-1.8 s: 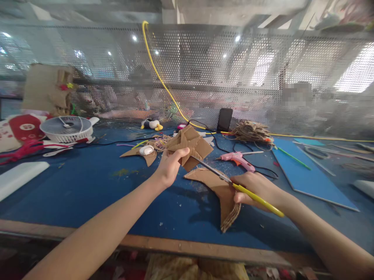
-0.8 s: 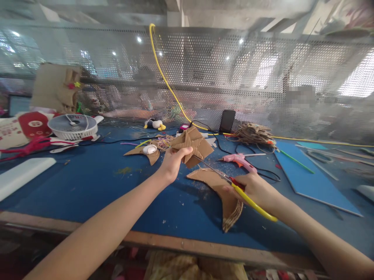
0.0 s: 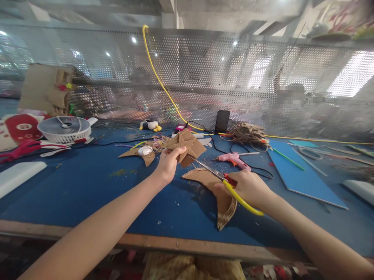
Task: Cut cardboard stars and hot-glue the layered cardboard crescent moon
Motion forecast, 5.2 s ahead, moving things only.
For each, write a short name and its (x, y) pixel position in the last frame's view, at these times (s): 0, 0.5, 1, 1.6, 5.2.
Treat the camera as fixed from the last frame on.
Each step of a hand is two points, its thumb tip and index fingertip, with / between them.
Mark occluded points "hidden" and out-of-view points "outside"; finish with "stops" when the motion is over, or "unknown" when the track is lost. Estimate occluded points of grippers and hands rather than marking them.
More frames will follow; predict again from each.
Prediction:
cardboard piece with star template: (187, 146) (186, 146) (188, 147) (176, 138) (190, 147)
scissors with yellow and red handles: (224, 180) (225, 181) (225, 178) (228, 171) (233, 165)
left hand: (186, 147)/(184, 143) (186, 147)/(183, 143) (189, 146)/(185, 144) (174, 139)/(169, 136) (195, 152)/(191, 142)
right hand: (215, 184)/(237, 190) (215, 186)/(238, 193) (218, 184)/(239, 193) (223, 173)/(235, 178) (223, 175)/(230, 178)

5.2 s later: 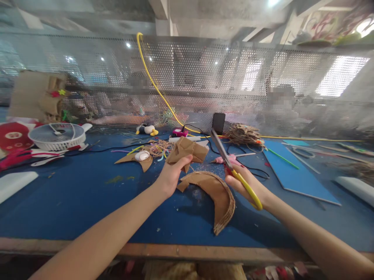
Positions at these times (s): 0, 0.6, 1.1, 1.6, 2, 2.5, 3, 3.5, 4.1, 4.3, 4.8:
cardboard piece with star template: (188, 151) (176, 142) (179, 144) (181, 144) (181, 145) (180, 145) (178, 144) (179, 145) (181, 145) (182, 146) (176, 143)
scissors with yellow and red handles: (230, 167) (227, 175) (228, 177) (229, 179) (228, 180) (228, 182) (225, 182) (224, 182) (228, 183) stops
left hand: (192, 156)/(188, 146) (181, 147)/(175, 134) (183, 149)/(177, 135) (183, 151)/(179, 139) (182, 153)/(179, 144) (183, 153)/(180, 142) (181, 151)/(179, 142) (182, 149)/(179, 141) (182, 151)/(180, 146) (182, 151)/(182, 148) (176, 144)/(174, 146)
right hand: (221, 178)/(228, 180) (220, 184)/(232, 189) (220, 185)/(234, 189) (220, 186)/(238, 190) (220, 185)/(234, 192) (217, 184)/(237, 194) (213, 187)/(235, 193) (216, 195)/(232, 193) (234, 199)/(229, 195) (230, 205)/(228, 194) (229, 204)/(232, 193)

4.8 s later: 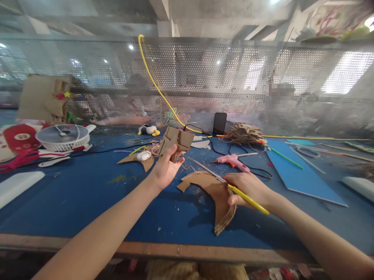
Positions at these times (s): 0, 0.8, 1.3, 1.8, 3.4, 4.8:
cardboard piece with star template: (176, 143) (181, 145) (185, 148) (186, 148) (182, 146) (207, 180)
left hand: (177, 144)/(174, 146) (184, 150)/(180, 147) (189, 156)/(186, 146) (187, 156)/(185, 147) (185, 151)/(180, 140) (210, 191)/(215, 172)
right hand: (229, 204)/(233, 193) (227, 194)/(233, 193) (219, 187)/(235, 192) stops

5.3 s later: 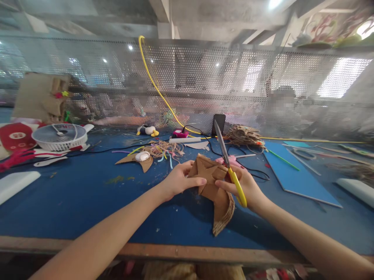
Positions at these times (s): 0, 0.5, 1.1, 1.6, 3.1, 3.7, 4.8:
cardboard piece with star template: (207, 177) (197, 164) (183, 151) (190, 159) (190, 164) (184, 158) (184, 159)
scissors with yellow and red handles: (230, 169) (236, 166) (238, 172) (239, 178) (235, 185) (226, 182) (225, 178)
left hand: (207, 181)/(207, 172) (195, 165)/(196, 163) (179, 150)/(183, 146) (187, 157)/(189, 155) (186, 162)/(187, 158) (180, 161)/(183, 154) (179, 163)/(183, 150)
right hand: (215, 185)/(214, 170) (226, 171)/(231, 181) unknown

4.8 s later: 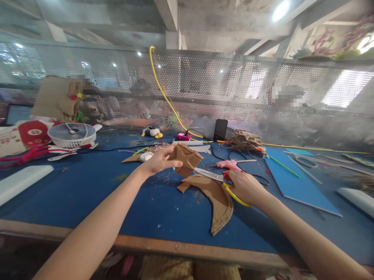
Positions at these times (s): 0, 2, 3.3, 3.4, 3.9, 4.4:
scissors with yellow and red handles: (224, 180) hidden (221, 188) (221, 189) (222, 189) (222, 183)
left hand: (181, 163)/(186, 151) (186, 161)/(190, 157) (183, 164)/(189, 152) (182, 163)/(189, 152) (182, 164)/(186, 159) (184, 163)/(188, 155)

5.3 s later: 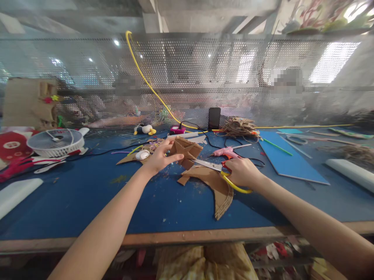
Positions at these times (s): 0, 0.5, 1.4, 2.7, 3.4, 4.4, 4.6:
left hand: (183, 156)/(185, 151) (180, 154)/(183, 146) (179, 155)/(183, 149) (180, 151)/(180, 143) (186, 155)/(183, 151) (185, 152)/(186, 146) (185, 152)/(187, 146)
right hand: (224, 170)/(228, 172) (222, 170)/(228, 172) (214, 187)/(226, 178) (217, 177)/(229, 174) (219, 174)/(233, 173) (218, 182)/(232, 179) (218, 182)/(233, 179)

